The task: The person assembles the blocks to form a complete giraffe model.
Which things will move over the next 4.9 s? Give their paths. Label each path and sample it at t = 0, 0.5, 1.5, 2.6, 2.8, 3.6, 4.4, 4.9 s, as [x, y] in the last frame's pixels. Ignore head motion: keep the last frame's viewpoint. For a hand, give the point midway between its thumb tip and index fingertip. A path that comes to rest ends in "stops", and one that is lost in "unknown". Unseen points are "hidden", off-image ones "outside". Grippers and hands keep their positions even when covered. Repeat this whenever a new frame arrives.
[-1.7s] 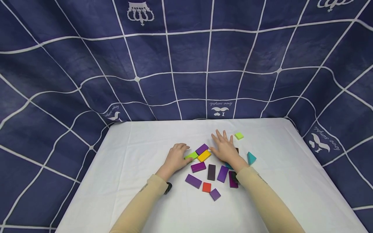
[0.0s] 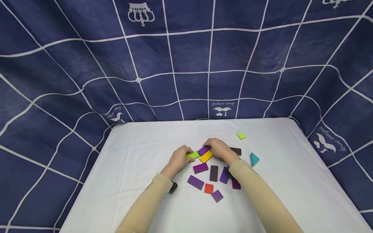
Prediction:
lime green rectangular block: [193, 155] [193, 155] [193, 155] [199, 161] stops
purple rectangular block: [204, 150] [209, 153] [212, 161] stops
yellow rectangular block: [206, 157] [206, 160] [206, 168] stops
dark brown rectangular block: [214, 173] [214, 173] [215, 180] [215, 180] [215, 180] [215, 180] [215, 179] [224, 174]
magenta rectangular block: [200, 168] [200, 168] [200, 175] [201, 178] stops
left hand: [192, 158] [191, 158] [191, 158] [198, 165] stops
right hand: [206, 148] [212, 156] [211, 164] [212, 163] [213, 162] [212, 163] [211, 179] [226, 180]

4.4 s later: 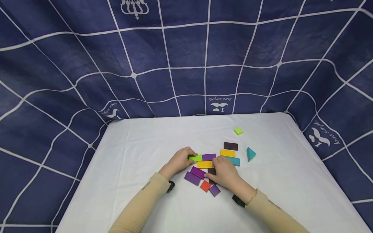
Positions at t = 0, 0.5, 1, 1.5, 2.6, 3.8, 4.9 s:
dark brown rectangular block: [212, 175] [220, 170] [216, 167] [218, 166] [215, 165] [211, 164] [211, 165]
left hand: [195, 160] [195, 160] [195, 160] [194, 160] [202, 168] [199, 164] [199, 165]
right hand: [208, 174] [222, 175] [218, 169] [214, 166] [211, 165] [209, 163] [208, 165]

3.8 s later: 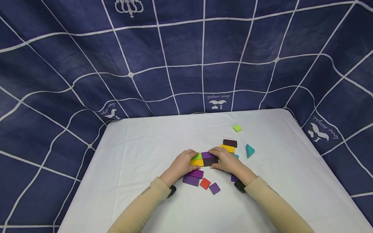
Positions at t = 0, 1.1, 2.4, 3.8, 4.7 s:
purple rectangular block: [234, 178] [234, 178] [234, 178] [234, 178] [225, 178]
right hand: [208, 161] [207, 163] [207, 163] [207, 162] [222, 180]

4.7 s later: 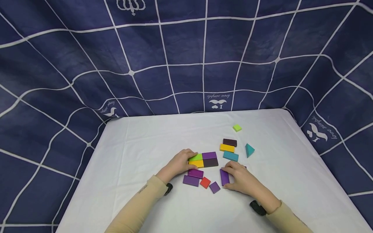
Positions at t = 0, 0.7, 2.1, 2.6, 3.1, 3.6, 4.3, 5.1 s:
purple rectangular block: [225, 177] [218, 174] stops
small purple square block: [214, 188] [214, 188] [214, 192] [222, 190] [220, 186] stops
right hand: [222, 180] [215, 179] [212, 197] [219, 195] [216, 188] [215, 187] [210, 165] [210, 165]

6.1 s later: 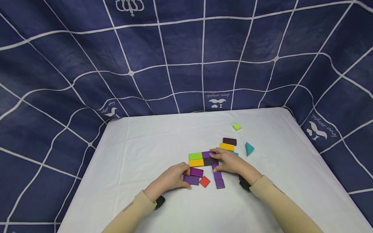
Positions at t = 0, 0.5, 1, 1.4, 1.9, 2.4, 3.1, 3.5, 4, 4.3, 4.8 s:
purple rectangular block: [191, 180] [186, 175] [180, 158] [181, 157] stops
magenta rectangular block: [196, 172] [196, 172] [196, 172] [196, 172] [196, 172] [196, 172] [199, 174] [199, 176] [197, 181] stops
left hand: [188, 185] [183, 179] [176, 162] [178, 161] [179, 162] [180, 162] [197, 178] [197, 179] [195, 184] [192, 183] [192, 191]

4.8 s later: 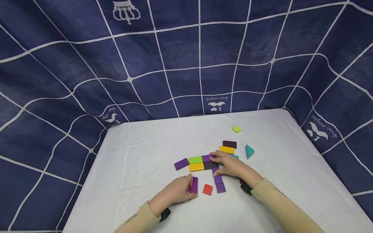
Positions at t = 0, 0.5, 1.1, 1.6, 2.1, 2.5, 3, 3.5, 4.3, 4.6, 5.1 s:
magenta rectangular block: [194, 185] [195, 181] [196, 181] [194, 177] stops
small red square block: [207, 190] [207, 190] [207, 190] [208, 192] [198, 192] [193, 198] [195, 198] [195, 192] stops
left hand: [192, 195] [193, 190] [200, 189] [208, 196] [197, 197] [192, 203] [196, 200] [193, 196] [196, 189] [197, 189] [193, 176]

